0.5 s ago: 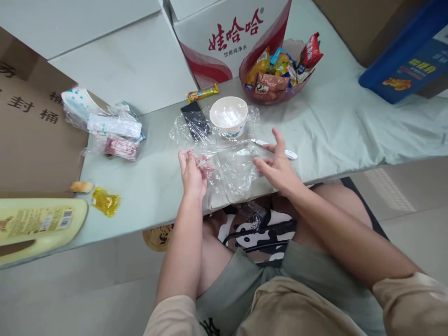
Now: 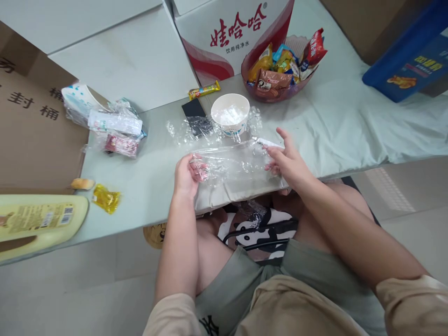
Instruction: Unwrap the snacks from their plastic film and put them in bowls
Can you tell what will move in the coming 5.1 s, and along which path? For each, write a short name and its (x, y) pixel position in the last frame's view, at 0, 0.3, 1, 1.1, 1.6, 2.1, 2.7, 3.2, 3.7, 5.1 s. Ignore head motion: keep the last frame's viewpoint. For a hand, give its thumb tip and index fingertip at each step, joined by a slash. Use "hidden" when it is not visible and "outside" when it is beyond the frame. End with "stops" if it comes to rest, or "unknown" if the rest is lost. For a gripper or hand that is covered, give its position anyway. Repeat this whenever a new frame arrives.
clear plastic film: (227, 161) (235, 166) (232, 165) (233, 165) (234, 165) (235, 170) (234, 171) (236, 165) (242, 196) (232, 171)
left hand: (193, 153)/(197, 158) (187, 156)/(189, 161) (186, 164)/(172, 149) (185, 163)/(175, 150) (199, 171)/(198, 161) (194, 169)/(191, 169) (195, 154)/(191, 159) (202, 166)/(191, 150) (218, 177)/(216, 159) (218, 170)/(213, 167)
right hand: (265, 148)/(273, 128) (273, 144)/(273, 129) (280, 141)/(276, 140) (283, 139)/(279, 139) (270, 154)/(266, 139) (277, 149)/(277, 153) (264, 154)/(271, 134) (268, 155)/(273, 130) (262, 158)/(258, 148) (252, 171)/(246, 169)

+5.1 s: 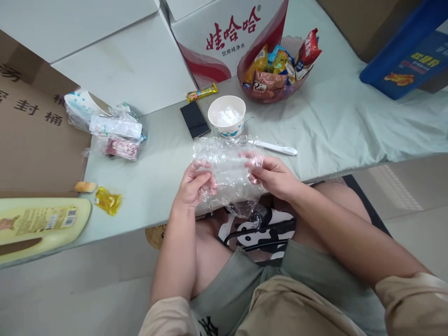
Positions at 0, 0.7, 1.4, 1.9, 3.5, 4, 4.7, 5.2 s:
clear plastic film: (228, 172) (230, 175) (235, 169) (235, 167) (235, 117) (234, 117) stops
dark red snack packet: (122, 148) (122, 148) (122, 148) (122, 148) hidden hidden (123, 152) (197, 168)
clear plastic film: (120, 148) (120, 148) (120, 148) (120, 148) (120, 148) (120, 150) (121, 152) (197, 163)
left hand: (215, 172)/(210, 169) (220, 183)/(215, 161) (223, 173)/(221, 163) (223, 169)/(214, 156) (230, 126)/(238, 120) unknown
right hand: (248, 171)/(242, 170) (240, 177)/(239, 151) (249, 160)/(244, 155) (248, 170)/(254, 144) (252, 151)/(251, 147) (248, 155)/(245, 154) (229, 183)/(224, 183) (234, 177)/(227, 168)

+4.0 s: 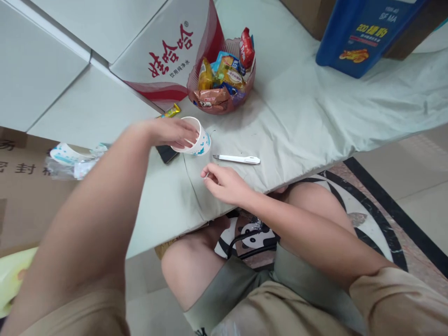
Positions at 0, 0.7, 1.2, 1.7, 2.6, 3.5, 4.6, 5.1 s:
dark red snack packet: hidden (101, 196) (163, 201) (203, 191) (203, 193) (187, 197) (194, 189) (203, 188)
clear plastic film: (94, 197) (100, 196) (162, 197) (203, 190) (200, 192) (183, 198) (188, 191) (195, 193)
white utility knife: (238, 160) (238, 160) (238, 160) (238, 160) (234, 163) (204, 183) (242, 162) (242, 162)
right hand: (205, 181)/(202, 181) (199, 207)/(197, 207) (200, 203)/(193, 194) (213, 184)/(209, 171) (222, 178)/(214, 166) (194, 191)/(200, 191) (213, 193)/(198, 177) (236, 165)/(224, 164)

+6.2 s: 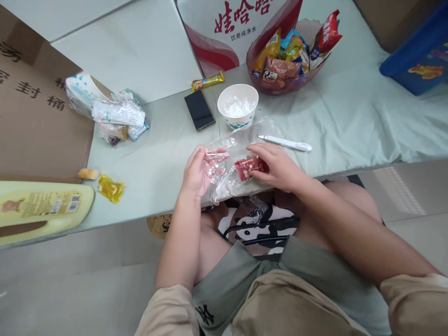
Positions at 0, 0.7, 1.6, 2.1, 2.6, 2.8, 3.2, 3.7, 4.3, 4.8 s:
dark red snack packet: (250, 168) (239, 158) (248, 168) (281, 148) (321, 23) (304, 38) stops
clear plastic film: (231, 165) (222, 165) (227, 164) (234, 162) (239, 164) (236, 164) (228, 169) (234, 170) (231, 171) (231, 160)
left hand: (206, 145)/(208, 157) (196, 142)/(197, 152) (201, 140)/(201, 151) (197, 143)/(197, 149) (198, 140)/(198, 145) (197, 138)/(198, 145) (195, 152)/(188, 141) (236, 190)/(239, 169) (217, 173)/(218, 164) (240, 193)/(237, 164)
right hand: (252, 170)/(244, 152) (251, 167)/(243, 167) (252, 169)/(243, 161) (270, 157)/(276, 147) (311, 15)/(344, 7) (314, 32)/(323, 31) (259, 168)/(251, 161) (258, 170)/(251, 168) (255, 194)/(243, 174) (254, 165)/(249, 166)

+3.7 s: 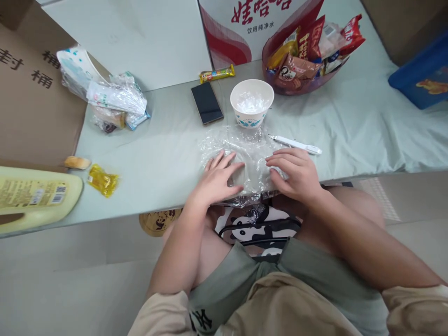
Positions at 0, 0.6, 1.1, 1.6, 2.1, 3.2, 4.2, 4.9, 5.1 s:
clear plastic film: (242, 168) (239, 169) (240, 157) (231, 153) (244, 147) (242, 163) (262, 158) (258, 160) (259, 162)
left hand: (242, 189)/(246, 168) (224, 170)/(226, 161) (249, 192)/(246, 162) (205, 158)/(197, 151) (194, 149)/(188, 156) (206, 151)/(202, 140) (251, 154)/(248, 145) (250, 155)/(244, 148) (241, 153)/(239, 152)
right hand: (269, 170)/(261, 167) (263, 194)/(252, 173) (264, 164)/(258, 165) (262, 174)/(258, 170) (281, 155)/(281, 137) (278, 169)/(274, 144) (272, 151)/(271, 151) (275, 152)/(266, 146) (282, 152)/(282, 156)

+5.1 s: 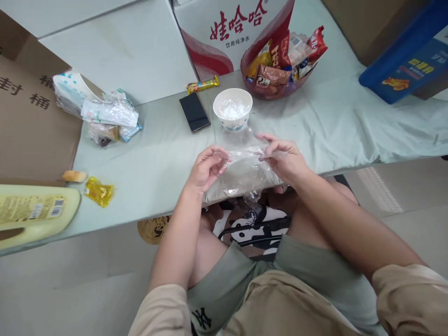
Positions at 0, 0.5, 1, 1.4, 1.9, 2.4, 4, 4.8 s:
clear plastic film: (242, 164) (241, 174) (244, 159) (242, 169) (241, 158) (239, 149) (240, 106) (236, 112)
left hand: (224, 157)/(224, 156) (229, 164)/(219, 147) (237, 165)/(235, 155) (219, 163)/(220, 164) (229, 165)/(220, 151) (246, 168)/(238, 153) (234, 120)/(237, 114) (209, 111)/(208, 109)
right hand: (262, 154)/(263, 158) (253, 160)/(258, 132) (249, 154)/(253, 156) (264, 151)/(259, 157) (253, 156)/(256, 145) (248, 165)/(257, 165) (247, 156)/(244, 157) (235, 163)/(233, 166)

